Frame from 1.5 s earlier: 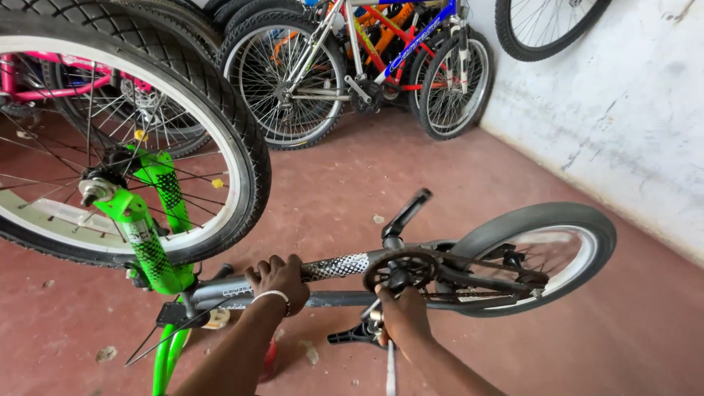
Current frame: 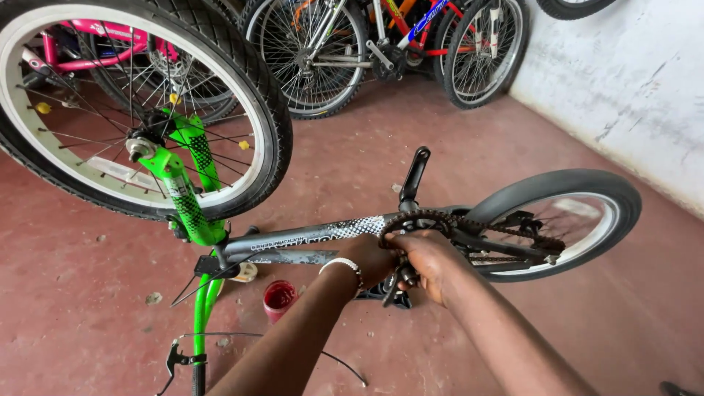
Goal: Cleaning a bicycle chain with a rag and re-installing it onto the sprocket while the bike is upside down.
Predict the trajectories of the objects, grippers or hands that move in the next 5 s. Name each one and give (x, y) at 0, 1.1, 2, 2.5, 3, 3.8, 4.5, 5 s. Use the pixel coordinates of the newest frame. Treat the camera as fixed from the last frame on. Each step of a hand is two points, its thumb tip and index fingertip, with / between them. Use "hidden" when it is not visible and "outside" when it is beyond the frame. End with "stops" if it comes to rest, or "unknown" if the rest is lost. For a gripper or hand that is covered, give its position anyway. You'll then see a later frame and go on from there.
bunch of metal hand tools: (398, 279) outside outside (317, 277) hidden hidden hidden hidden
left hand: (392, 245)/(389, 265) outside outside (148, 293)/(166, 294) (252, 231)/(277, 257) (293, 305)/(276, 284) (284, 384)/(289, 366) (259, 239)/(275, 238)
right hand: (385, 236)/(388, 247) outside outside (296, 252)/(301, 274) unknown

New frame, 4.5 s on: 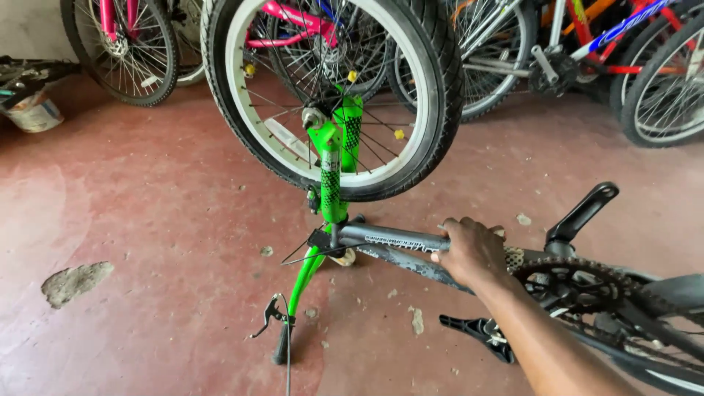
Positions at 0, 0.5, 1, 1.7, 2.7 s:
grey and green bicycle: (473, 251) (467, 253) (528, 89) (537, 166) (487, 197)
left hand: (355, 369)/(364, 354) (381, 223)/(397, 228) (495, 7)/(483, 1) (503, 132)/(495, 131) (434, 198)/(425, 200)
right hand: (439, 254)/(447, 237) (482, 256)/(474, 250) (523, 150)/(550, 148) (520, 160)/(509, 163) outside

